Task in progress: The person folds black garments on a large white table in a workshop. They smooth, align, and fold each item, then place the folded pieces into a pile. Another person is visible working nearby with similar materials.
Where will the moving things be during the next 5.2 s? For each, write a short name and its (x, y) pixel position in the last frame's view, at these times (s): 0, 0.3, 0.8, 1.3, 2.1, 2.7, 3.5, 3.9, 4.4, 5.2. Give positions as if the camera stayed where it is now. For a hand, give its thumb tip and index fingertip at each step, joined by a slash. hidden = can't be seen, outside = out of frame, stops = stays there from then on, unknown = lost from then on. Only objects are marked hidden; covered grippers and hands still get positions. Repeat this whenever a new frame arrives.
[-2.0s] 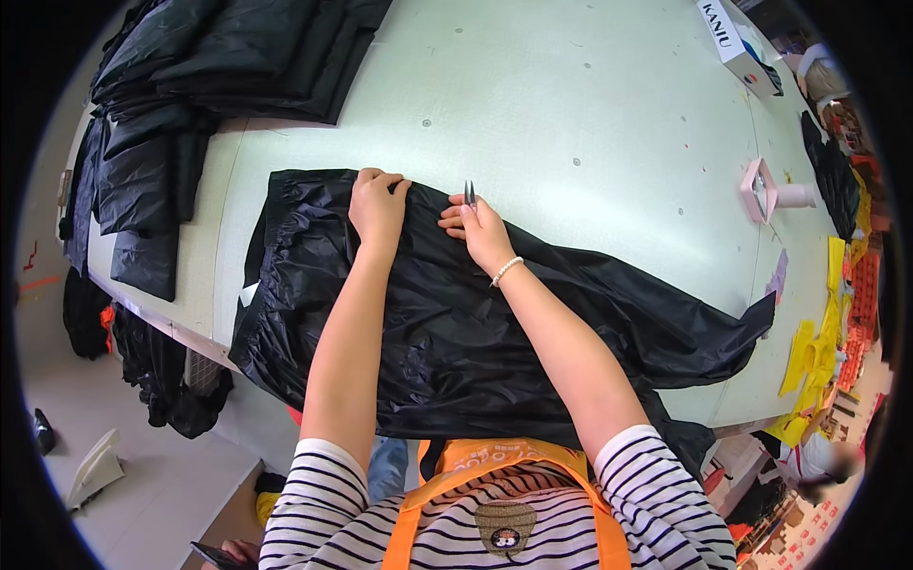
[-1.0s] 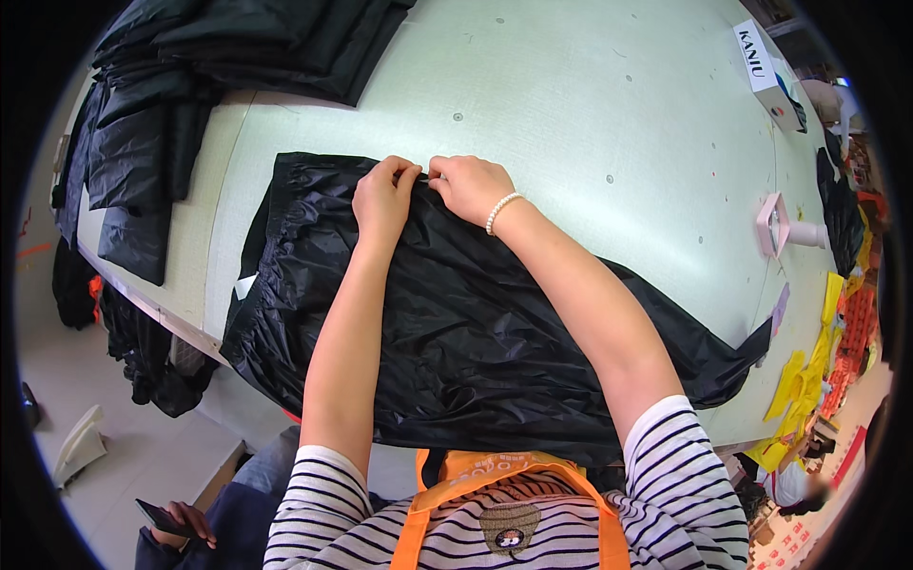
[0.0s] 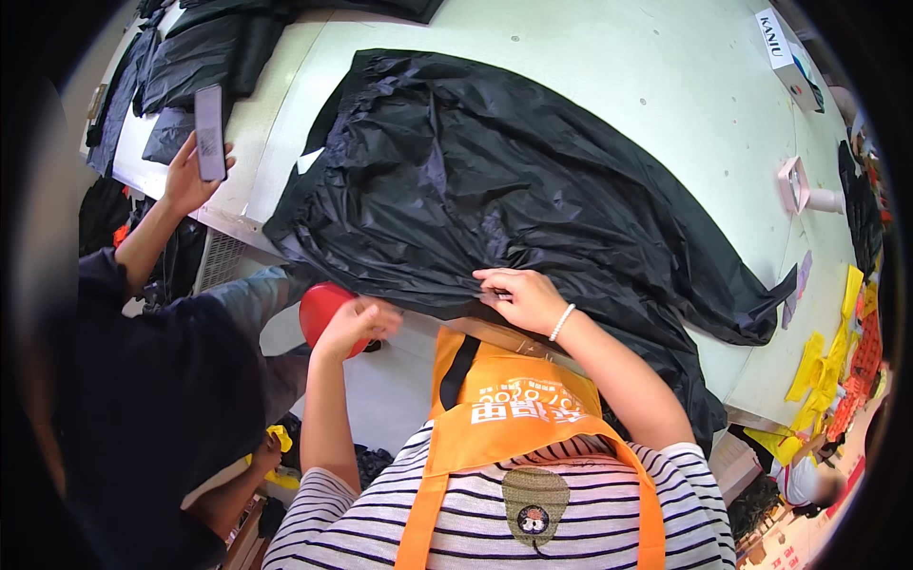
black trousers: (521, 214) (504, 219) (487, 208) (470, 197) (467, 203) (471, 200) (468, 203) (483, 208) (548, 218) (534, 233)
small thread snips: (495, 294) (440, 294) (392, 289) (395, 258) (400, 278) (386, 282) (445, 289) (588, 332) (677, 376) (767, 320)
left hand: (378, 304)/(389, 313) (356, 287)/(366, 288) (363, 288)/(378, 290) (372, 286)/(389, 282) (378, 286)/(390, 280) (376, 287)/(391, 280) (370, 289)/(384, 288) (307, 279)/(310, 281) (442, 231)/(408, 188) (425, 223)/(399, 206)
right hand: (485, 298)/(481, 286) (428, 303)/(433, 282) (390, 292)/(380, 276) (384, 256)/(392, 254) (410, 281)/(417, 270) (395, 281)/(406, 273) (440, 290)/(451, 275) (573, 336)/(585, 315) (663, 372)/(669, 387) (764, 319)/(766, 319)

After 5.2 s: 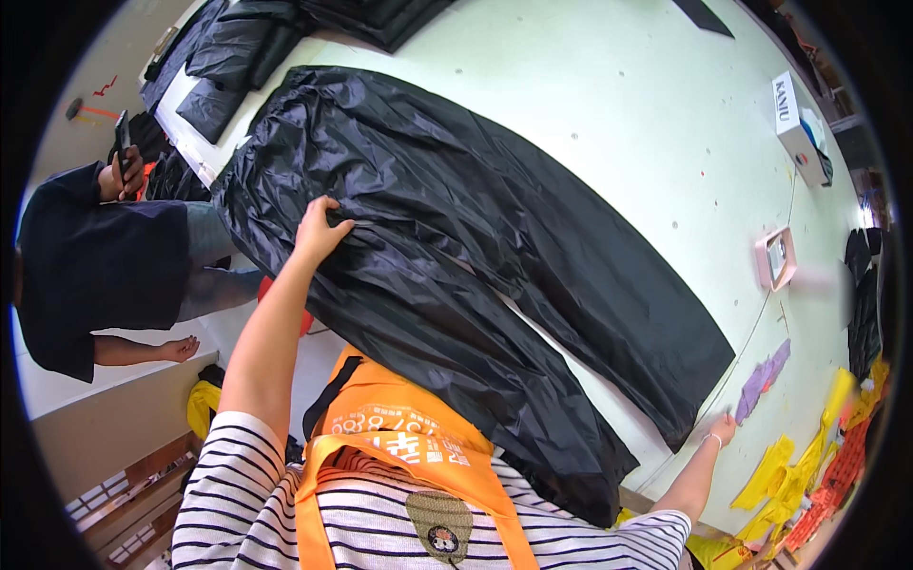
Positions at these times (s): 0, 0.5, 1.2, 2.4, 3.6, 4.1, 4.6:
black trousers: (449, 256) (535, 304) (532, 301) (372, 201) (404, 221) (392, 213) (448, 238)
left hand: (348, 223)/(332, 204) (339, 206)/(330, 191) (337, 212)/(335, 173) (310, 221)/(297, 190) (239, 221)/(255, 227) (236, 207)/(218, 211) (239, 193)/(235, 199)
right hand: (724, 413)/(728, 414) (675, 453)/(691, 435) (705, 408)/(706, 418) (370, 126)/(365, 110) (609, 425)/(627, 408) (578, 406)/(600, 386) (649, 402)/(655, 399)

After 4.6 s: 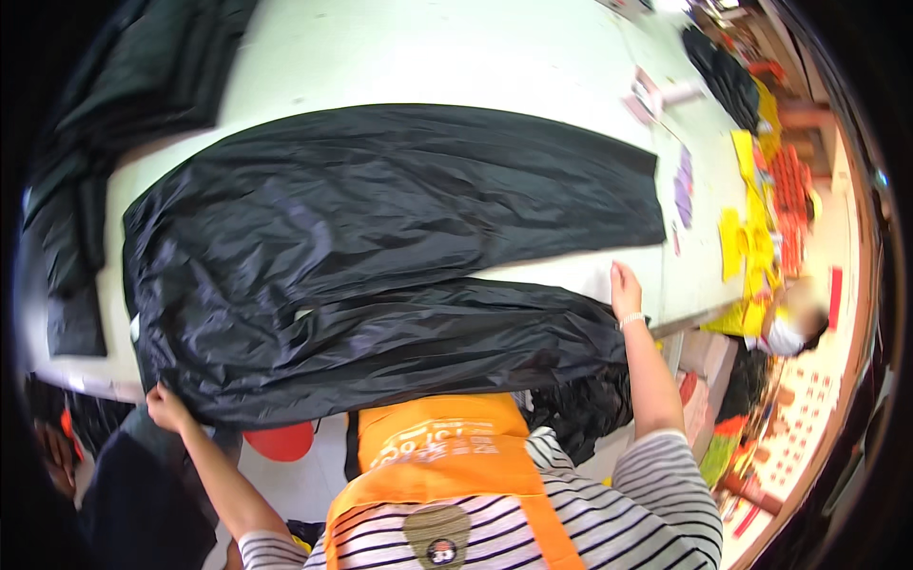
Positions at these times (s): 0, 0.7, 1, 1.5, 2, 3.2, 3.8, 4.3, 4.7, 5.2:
black trousers: (378, 271) (367, 270) (291, 289) (219, 299) (223, 302) (230, 292) (296, 258) (244, 268) (233, 263) (286, 274)
small thread snips: (676, 239) (674, 268) (624, 175) (155, 378) (164, 369) (217, 336) (308, 293) (150, 199) (152, 201) (308, 199)
left hand: (158, 381)/(158, 389) (162, 391)/(156, 397) (169, 381)/(158, 386) (165, 390)/(166, 390) (173, 378)/(168, 376) (200, 431)/(197, 433) (154, 206)/(150, 199) (149, 207)/(148, 205) (148, 207)/(147, 205) (179, 413)/(186, 417)
right hand: (614, 269)/(615, 264) (674, 259)/(676, 262) (626, 176)/(617, 168) (176, 376)/(170, 361) (182, 368)/(177, 355) (237, 341)/(228, 319) (311, 297)/(322, 265) (159, 203)/(164, 192) (161, 200)/(168, 196) (322, 211)/(322, 192)

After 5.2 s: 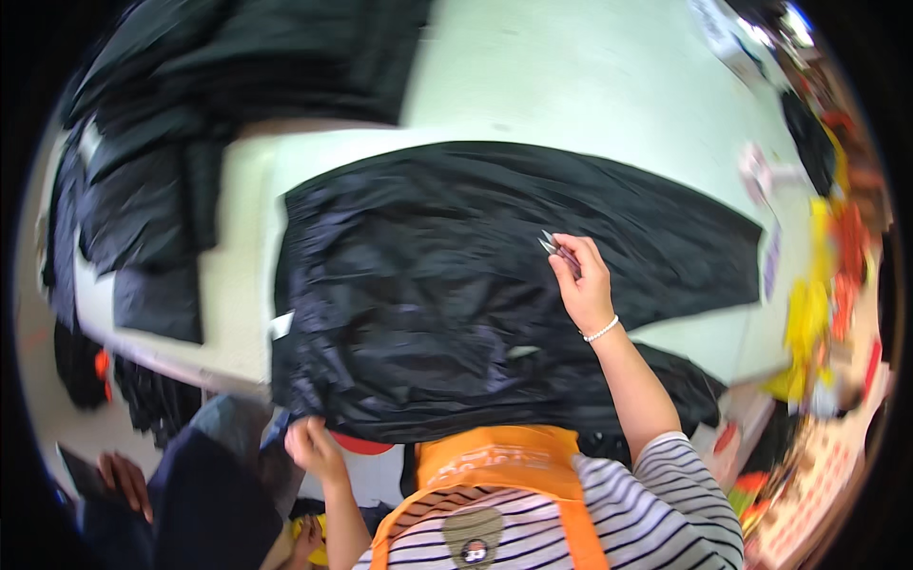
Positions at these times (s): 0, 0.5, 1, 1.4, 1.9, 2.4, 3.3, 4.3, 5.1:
black trousers: (478, 299) (511, 291) (506, 265) (574, 306) (657, 368) (552, 281) (679, 258) (592, 263) (512, 271)
small thread snips: (561, 252) (748, 341) (752, 333) stops
left hand: (313, 423)/(319, 426) (336, 439)/(360, 414) (324, 415)/(339, 401) (325, 422)/(336, 400) (286, 460)/(292, 442) (247, 392)/(256, 367) (403, 196)/(383, 172) (424, 336)/(420, 295) (333, 391)/(289, 384)
right hand: (554, 258)/(557, 241) (743, 336)/(745, 336) (730, 402)/(734, 393) (725, 409)/(726, 403) (812, 403)/(810, 385) (762, 341)/(747, 353) (765, 230)/(762, 230) (722, 313)/(723, 314) (717, 269)/(728, 254)

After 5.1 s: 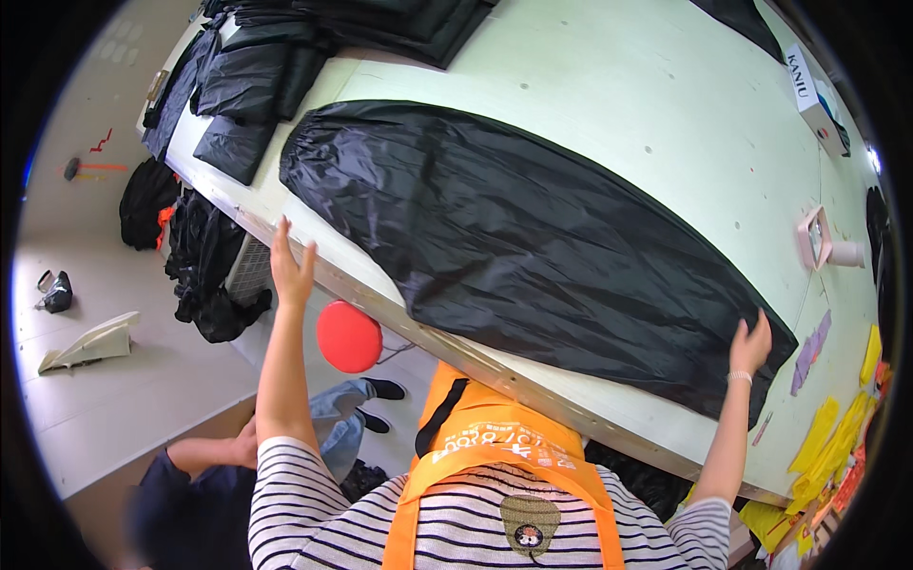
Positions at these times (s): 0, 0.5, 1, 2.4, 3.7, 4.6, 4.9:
black trousers: (535, 249) (475, 226) (466, 205) (579, 277) (558, 242) (516, 305) (501, 293)
left hand: (312, 243)/(283, 219) (326, 109)/(332, 124) (320, 135)/(334, 154) (433, 295)/(443, 247) (380, 254)/(402, 223) (388, 230)/(373, 220) (397, 232)/(383, 221)
right hand: (746, 322)/(762, 309) (523, 146)/(532, 143) (419, 236)/(426, 191) (728, 274)/(751, 276) (714, 395)/(717, 358) (714, 392)/(722, 395) (550, 298)/(549, 265)

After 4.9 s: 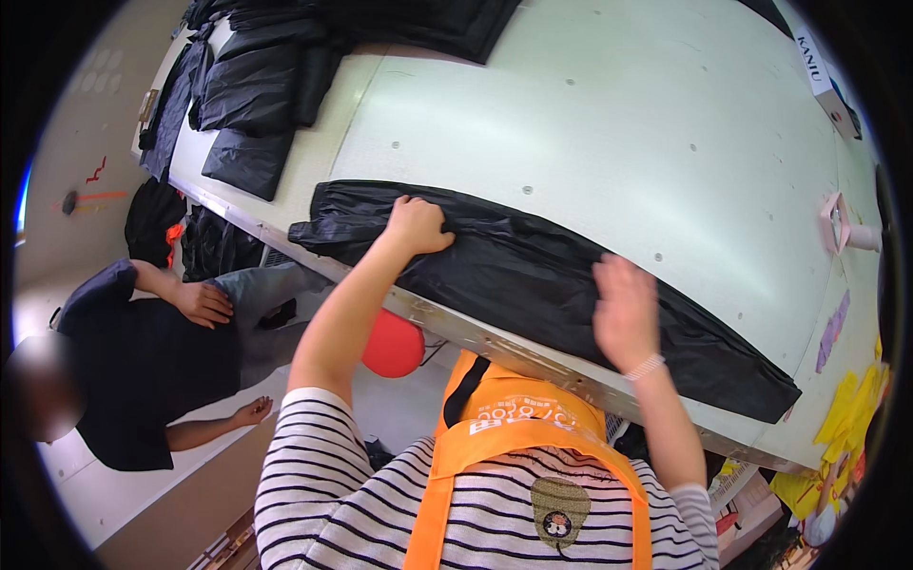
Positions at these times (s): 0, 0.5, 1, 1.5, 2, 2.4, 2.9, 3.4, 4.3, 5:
black trousers: (542, 285) (520, 277) (545, 292) (567, 308) (567, 308) (572, 288) (637, 280) (544, 227) (503, 245) (515, 253)
left hand: (449, 238)/(432, 226) (323, 237)/(321, 214) (363, 207)/(346, 184) (490, 257)/(479, 205) (500, 250)/(501, 206) (668, 349)/(688, 310) (668, 252)/(672, 243) (375, 166)/(387, 173) (332, 193)/(344, 184) (353, 174)/(346, 194)
right hand: (616, 302)/(614, 270) (489, 267)/(488, 227) (480, 267)/(481, 225) (673, 343)/(699, 322) (763, 404)/(781, 407) (725, 395)/(724, 401) (797, 317)/(811, 305) (469, 311)/(462, 288) (604, 287)/(618, 278) (559, 351)/(563, 328)

